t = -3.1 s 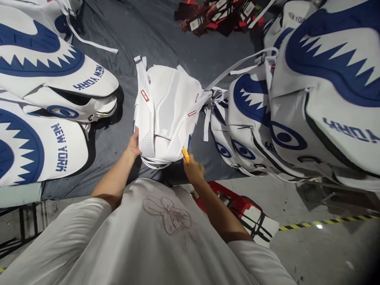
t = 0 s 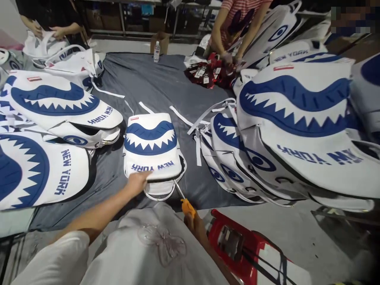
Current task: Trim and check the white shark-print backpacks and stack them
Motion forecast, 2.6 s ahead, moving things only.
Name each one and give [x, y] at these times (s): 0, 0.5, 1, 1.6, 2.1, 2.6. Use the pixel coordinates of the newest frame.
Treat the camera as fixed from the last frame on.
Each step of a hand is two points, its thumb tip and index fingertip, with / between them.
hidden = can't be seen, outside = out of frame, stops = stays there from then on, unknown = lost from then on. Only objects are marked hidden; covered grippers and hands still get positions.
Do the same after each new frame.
white shark-print backpack: [151, 148] [169, 156] [159, 153] [159, 153] [173, 150] [173, 152]
orange air blow gun: hidden hidden hidden [193, 189] [182, 175] [185, 174]
left hand: [144, 175]/[153, 165] [188, 172]/[188, 175] [173, 149]/[170, 153] [173, 147]/[171, 152] [176, 147]/[170, 148] [180, 144]/[173, 146]

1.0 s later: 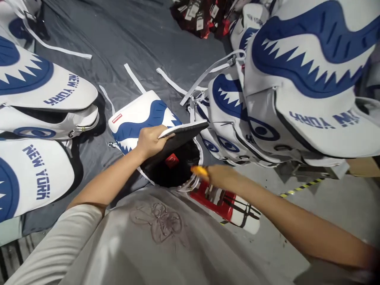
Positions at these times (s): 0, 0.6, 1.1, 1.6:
white shark-print backpack: [154, 139] [155, 139] [171, 135] [171, 136]
orange air blow gun: hidden [193, 169] [180, 156] [182, 154]
left hand: [174, 136]/[169, 139] [174, 133]/[170, 138] [180, 134]/[170, 135] [185, 129]/[173, 131]

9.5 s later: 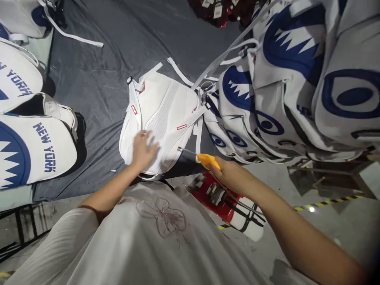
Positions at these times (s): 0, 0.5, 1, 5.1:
white shark-print backpack: [160, 123] [160, 123] [161, 118] [126, 117]
orange air blow gun: [208, 162] [163, 178] [174, 162] [190, 149]
left hand: [156, 145]/[152, 136] [133, 134]/[145, 138] [128, 128]/[146, 133] [126, 118]/[127, 127]
right hand: [204, 164]/[207, 164] [164, 182]/[167, 181] [172, 165]/[176, 166] [184, 151]/[190, 154]

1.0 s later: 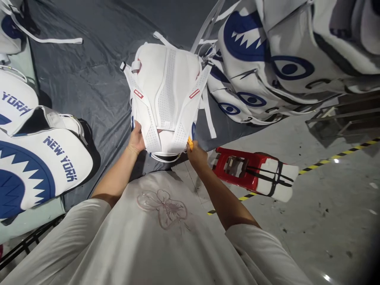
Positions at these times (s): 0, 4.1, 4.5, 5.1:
white shark-print backpack: [166, 99] [149, 111] [149, 109] [153, 108]
orange air blow gun: [190, 143] [205, 124] [178, 134] [212, 145]
left hand: [135, 119]/[154, 120] [133, 103]/[135, 116] [139, 108]/[139, 118] [143, 110]/[141, 119]
right hand: [188, 147]/[193, 146] [199, 127]/[206, 129] [173, 138]/[174, 134] [209, 154]/[214, 151]

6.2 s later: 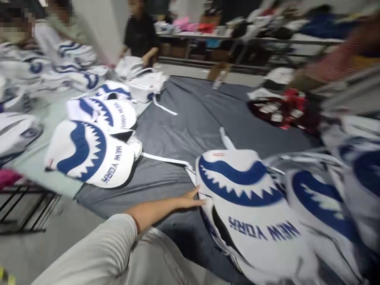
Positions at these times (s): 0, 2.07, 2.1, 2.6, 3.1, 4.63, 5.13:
white shark-print backpack: [246, 206] [240, 194] stops
white shark-print backpack: [90, 154] [146, 138] [147, 137] [148, 169] [133, 160] [161, 168] [158, 166]
orange air blow gun: hidden [219, 208] [223, 206] [181, 165] [183, 150] [176, 232] [179, 217]

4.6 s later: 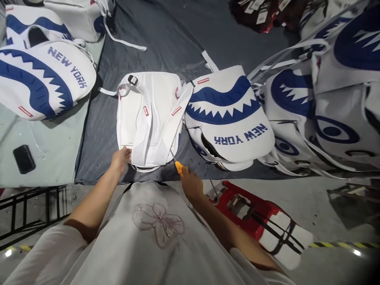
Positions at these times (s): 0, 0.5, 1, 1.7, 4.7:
white shark-print backpack: [148, 119] [148, 118] [147, 114] [152, 111] [128, 119]
orange air blow gun: [179, 168] [179, 157] [181, 157] [161, 183] [183, 159]
left hand: [125, 144]/[129, 145] [131, 134]/[146, 137] [126, 130]/[146, 134] [145, 150]/[142, 138] [130, 110]/[131, 121]
right hand: [182, 175]/[184, 169] [181, 163]/[184, 156] [178, 160]/[182, 156] [157, 188]/[161, 184] [180, 160]/[185, 162]

